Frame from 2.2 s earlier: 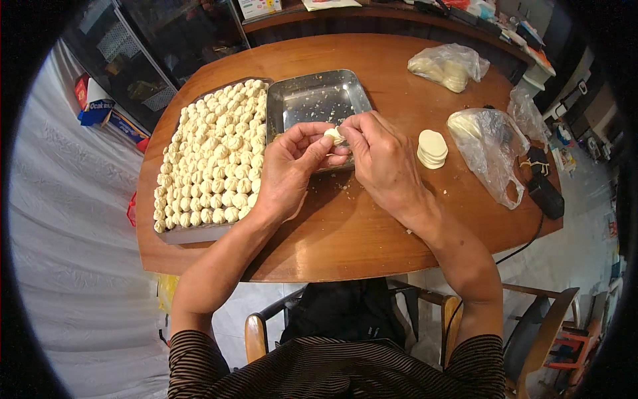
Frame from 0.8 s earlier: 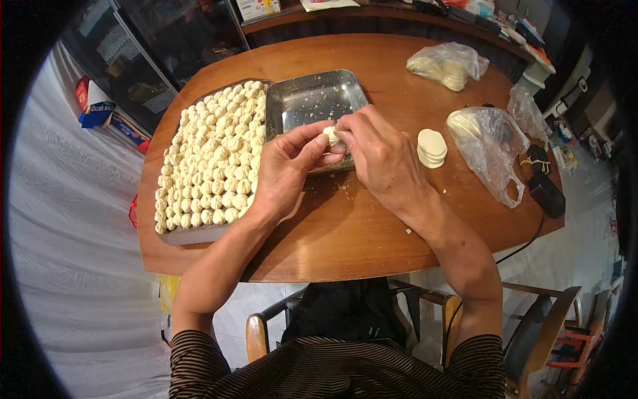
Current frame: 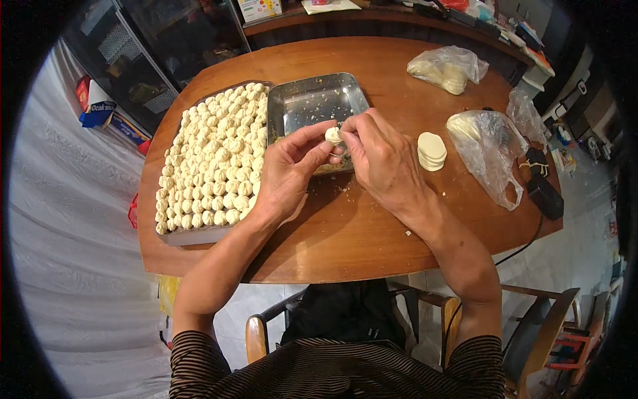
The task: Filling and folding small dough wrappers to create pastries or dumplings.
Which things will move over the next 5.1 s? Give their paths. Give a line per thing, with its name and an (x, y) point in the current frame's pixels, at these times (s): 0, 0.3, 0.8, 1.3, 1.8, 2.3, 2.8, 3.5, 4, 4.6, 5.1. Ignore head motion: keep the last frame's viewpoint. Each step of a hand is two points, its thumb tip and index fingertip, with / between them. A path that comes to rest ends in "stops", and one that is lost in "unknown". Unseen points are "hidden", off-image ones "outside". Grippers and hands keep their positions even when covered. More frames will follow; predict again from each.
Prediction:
left hand: (330, 146)/(335, 126) (331, 147)/(337, 127) (329, 144)/(333, 123) (332, 147)/(340, 129) (333, 151)/(337, 128) (331, 150)/(337, 127) (328, 145)/(330, 125) (326, 144)/(326, 123) (327, 144)/(328, 119) (319, 136)/(327, 120) (314, 133)/(325, 124)
right hand: (348, 136)/(354, 130) (347, 136)/(352, 131) (347, 137)/(348, 132) (345, 141)/(350, 134) (344, 141)/(351, 135) (344, 141)/(350, 134) (353, 126)/(354, 121) (353, 146)/(337, 131) (349, 144)/(338, 129) (348, 136)/(346, 127) (349, 141)/(343, 123)

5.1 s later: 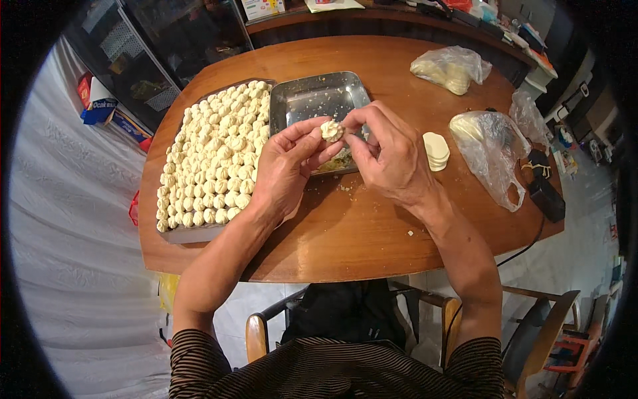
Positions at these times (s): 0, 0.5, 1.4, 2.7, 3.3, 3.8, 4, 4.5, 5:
filled dough wrapper (dumpling): (332, 131) (336, 133) (289, 113) hidden hidden hidden hidden hidden hidden
left hand: (318, 131)/(329, 122) (321, 133)/(332, 120) (295, 121)/(291, 105) (184, 140)/(180, 137) (306, 130)/(301, 116) (374, 175)/(372, 161) (381, 188)/(380, 175) stops
right hand: (353, 140)/(348, 121) (344, 147)/(345, 122) (358, 131)/(352, 108) (358, 131)/(354, 111) (420, 107)/(426, 100) (430, 139)/(444, 137) (433, 143)/(445, 142) (433, 147)/(449, 142) (436, 149)/(448, 148)

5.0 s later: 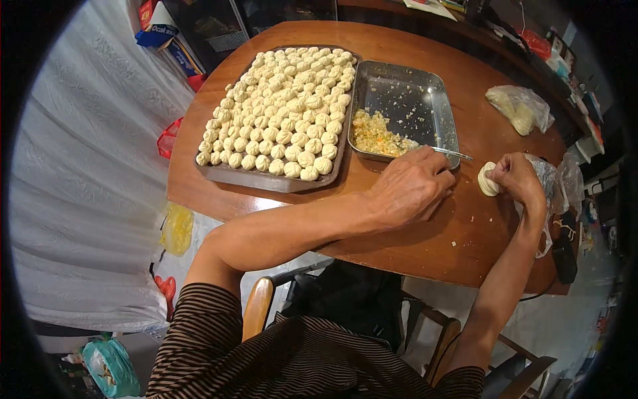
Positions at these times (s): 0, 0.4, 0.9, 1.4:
flat round dough wrapper: (490, 176) (495, 175) (499, 176) (504, 177)
right hand: (491, 176)/(501, 179) (494, 172)/(501, 175) (500, 172)/(499, 169) (500, 167)/(497, 166)

